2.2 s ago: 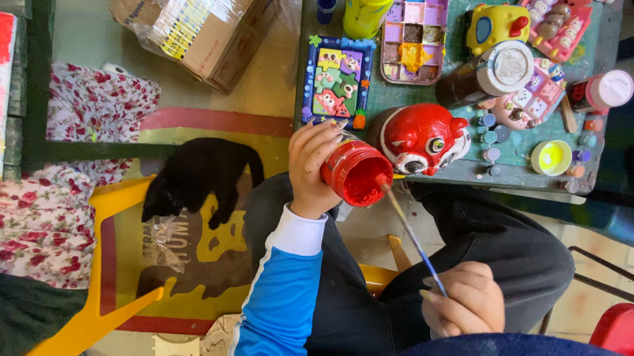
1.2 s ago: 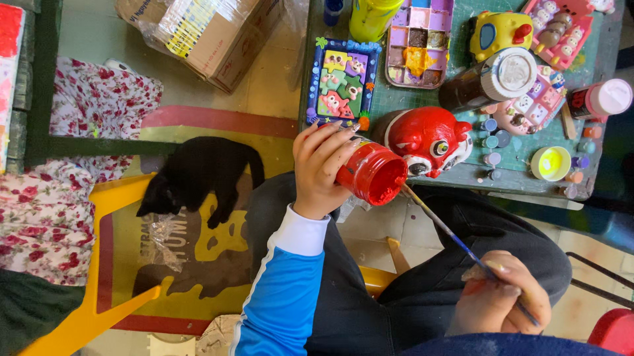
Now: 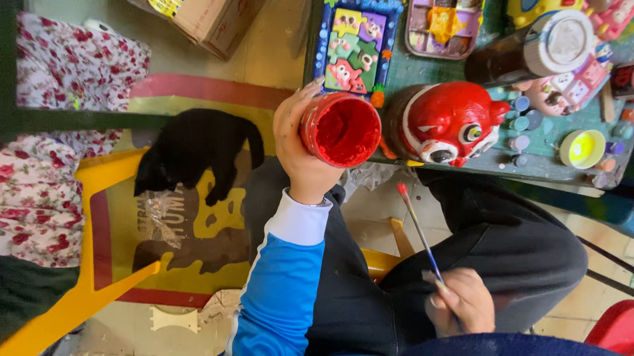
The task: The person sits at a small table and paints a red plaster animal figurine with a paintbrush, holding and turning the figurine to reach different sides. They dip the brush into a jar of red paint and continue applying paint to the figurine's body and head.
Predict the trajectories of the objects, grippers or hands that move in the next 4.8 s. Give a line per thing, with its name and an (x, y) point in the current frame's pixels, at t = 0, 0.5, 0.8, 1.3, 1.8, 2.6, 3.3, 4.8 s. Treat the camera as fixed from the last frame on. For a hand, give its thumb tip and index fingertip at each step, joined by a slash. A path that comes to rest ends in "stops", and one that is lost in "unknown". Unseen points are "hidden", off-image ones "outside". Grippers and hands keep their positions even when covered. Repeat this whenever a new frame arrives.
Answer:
blue-handled paintbrush: (426, 247) (421, 212) (424, 207) (426, 208) (426, 206) (426, 209) (421, 223) (419, 209)
right hand: (432, 294)/(445, 288) (422, 247)/(431, 245) (425, 240)/(433, 239) (429, 239)/(434, 238) (431, 236)/(434, 235) (432, 248)/(436, 243) (425, 256)/(435, 257) (421, 235)/(428, 240)

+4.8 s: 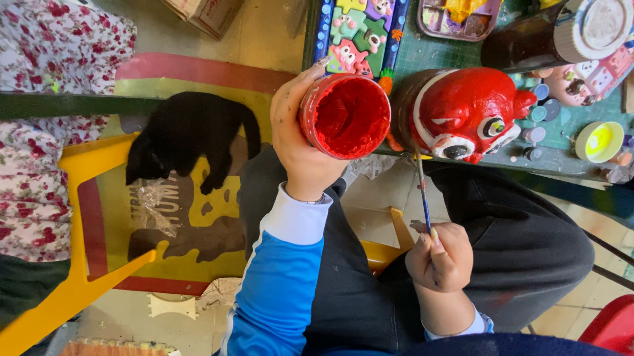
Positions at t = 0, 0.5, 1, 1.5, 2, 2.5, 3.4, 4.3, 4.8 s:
blue-handled paintbrush: (425, 205) (427, 205) (429, 210) (430, 203) (429, 209) (426, 204) (426, 208) (458, 215) (447, 215)
right hand: (426, 232)/(434, 238) (426, 231)/(433, 237) (430, 241)/(438, 246) (431, 230)/(439, 238) (433, 240)/(441, 245) (428, 228)/(435, 237) (431, 238)/(439, 248) (461, 247)/(466, 257) (447, 244)/(455, 254)

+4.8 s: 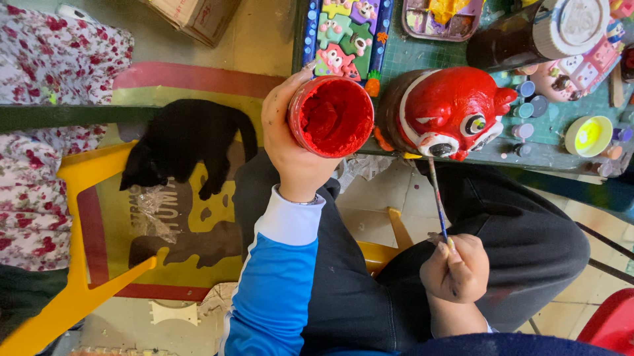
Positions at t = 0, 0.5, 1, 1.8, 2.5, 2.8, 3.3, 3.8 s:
open jar of red paint: (331, 117) (331, 117) (328, 117) (361, 189) (364, 173) (371, 177) (378, 177) (351, 161)
blue-handled paintbrush: (440, 212) (457, 208) (459, 211) (570, 284) (490, 207) (489, 206) (503, 211) (583, 166)
left hand: (361, 122)/(299, 80) (359, 120)/(300, 80) (356, 121)/(301, 79) (377, 190)/(345, 159) (375, 185)/(355, 155) (384, 188)/(364, 157) (383, 189)/(374, 154) (382, 169)/(347, 137)
right hand: (441, 241)/(449, 250) (456, 235)/(461, 249) (460, 239)/(466, 250) (575, 332)/(588, 322) (530, 227)/(519, 223) (529, 225)/(519, 221) (544, 226)/(530, 224) outside

